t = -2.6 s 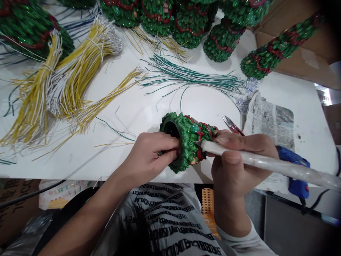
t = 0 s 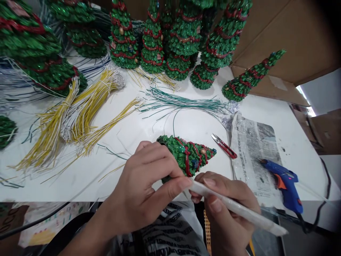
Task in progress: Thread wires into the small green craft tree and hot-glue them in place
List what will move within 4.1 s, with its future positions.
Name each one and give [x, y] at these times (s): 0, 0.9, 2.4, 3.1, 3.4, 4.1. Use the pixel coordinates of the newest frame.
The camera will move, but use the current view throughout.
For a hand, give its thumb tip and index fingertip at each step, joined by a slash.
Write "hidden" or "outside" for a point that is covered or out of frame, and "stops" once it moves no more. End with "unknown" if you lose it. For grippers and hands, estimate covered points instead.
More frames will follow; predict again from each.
small green Christmas tree with red garland: [186, 155] [186, 155] [179, 159] [179, 160] [180, 154] [182, 138]
long flat whitish stick tool: [238, 208] [255, 192] [246, 169] [243, 163] [241, 153] [235, 127]
left hand: [188, 176]/[182, 189] [157, 151]/[157, 149] [171, 167]/[172, 177] [172, 168]/[173, 177] [172, 159]/[176, 167] [176, 146]/[177, 149]
right hand: [208, 201]/[205, 187] [228, 181]/[228, 169] [193, 159]/[197, 173] [195, 160]/[198, 173] [194, 148]/[196, 159] [193, 126]/[193, 143]

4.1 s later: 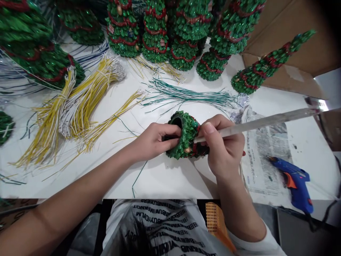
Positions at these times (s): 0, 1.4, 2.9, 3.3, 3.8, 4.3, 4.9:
long flat whitish stick tool: [257, 124] [252, 134] [250, 131] [248, 131] [247, 131] [245, 133] [250, 148]
left hand: [182, 143]/[183, 146] [184, 145]/[184, 147] [184, 146]/[180, 148] [182, 144]/[180, 148] [184, 146]/[180, 148] [189, 147]/[182, 149] [180, 143]/[178, 116]
right hand: [203, 122]/[202, 141] [204, 127]/[203, 143] [202, 128]/[201, 145] [202, 127]/[201, 145] [204, 127]/[203, 144] [197, 131]/[198, 146] [195, 144]/[198, 146]

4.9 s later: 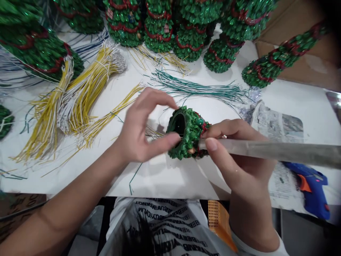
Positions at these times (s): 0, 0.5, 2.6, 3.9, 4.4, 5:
small green Christmas tree with red garland: [192, 133] [200, 138] stops
long flat whitish stick tool: [273, 151] [264, 186] hidden [220, 191] [224, 189] [227, 188]
left hand: [185, 141]/[184, 111] [196, 165]/[207, 123] [193, 161]/[208, 125] [196, 168]/[208, 123] [192, 165]/[210, 126] [194, 162]/[208, 122]
right hand: [202, 142]/[207, 145] [213, 166]/[216, 152] unknown

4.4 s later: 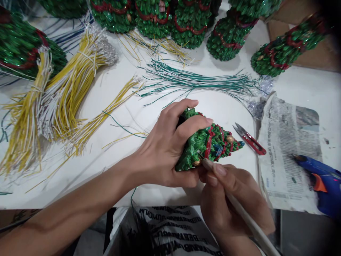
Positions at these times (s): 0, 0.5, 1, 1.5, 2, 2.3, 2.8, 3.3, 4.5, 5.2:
small green Christmas tree with red garland: [205, 141] [205, 140] [205, 139] [202, 139] [202, 141] [199, 139] [196, 138] [195, 139] stops
long flat whitish stick tool: [242, 211] [245, 210] [263, 210] [278, 209] [263, 231] [251, 232] [248, 233] [290, 213] [281, 219] [255, 235]
left hand: [198, 172]/[221, 130] [199, 169]/[218, 125] [200, 169]/[216, 124] [207, 174]/[214, 122] [206, 179]/[213, 121] [201, 171]/[211, 121] [198, 164]/[210, 122] [202, 167]/[210, 122] [200, 166]/[210, 123] [200, 167]/[211, 126]
right hand: [203, 173]/[214, 159] [204, 174]/[219, 163] [212, 172]/[221, 159] [213, 166]/[214, 163] [211, 169]/[206, 168] [212, 174]/[202, 170] [213, 168]/[201, 173] [211, 169]/[215, 172] [210, 166]/[209, 171] [212, 172]/[205, 177]

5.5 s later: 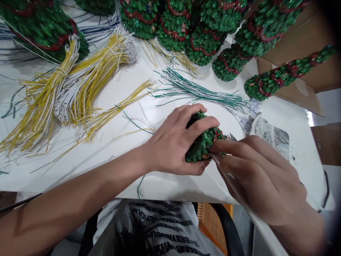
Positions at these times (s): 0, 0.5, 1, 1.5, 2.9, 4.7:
small green Christmas tree with red garland: [202, 140] [202, 140] [206, 142] [211, 144] [207, 147] [207, 149]
long flat whitish stick tool: [248, 209] [247, 209] [271, 208] [298, 206] [281, 163] [227, 151]
left hand: [206, 165]/[218, 127] [206, 163]/[219, 127] [210, 173]/[220, 127] [212, 172]/[223, 152] [209, 168]/[229, 124] [209, 170]/[230, 130]

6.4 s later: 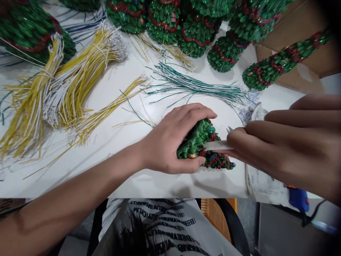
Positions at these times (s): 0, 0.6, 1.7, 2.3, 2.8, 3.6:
long flat whitish stick tool: hidden [214, 144] [216, 144] [220, 150] [215, 142] [222, 143]

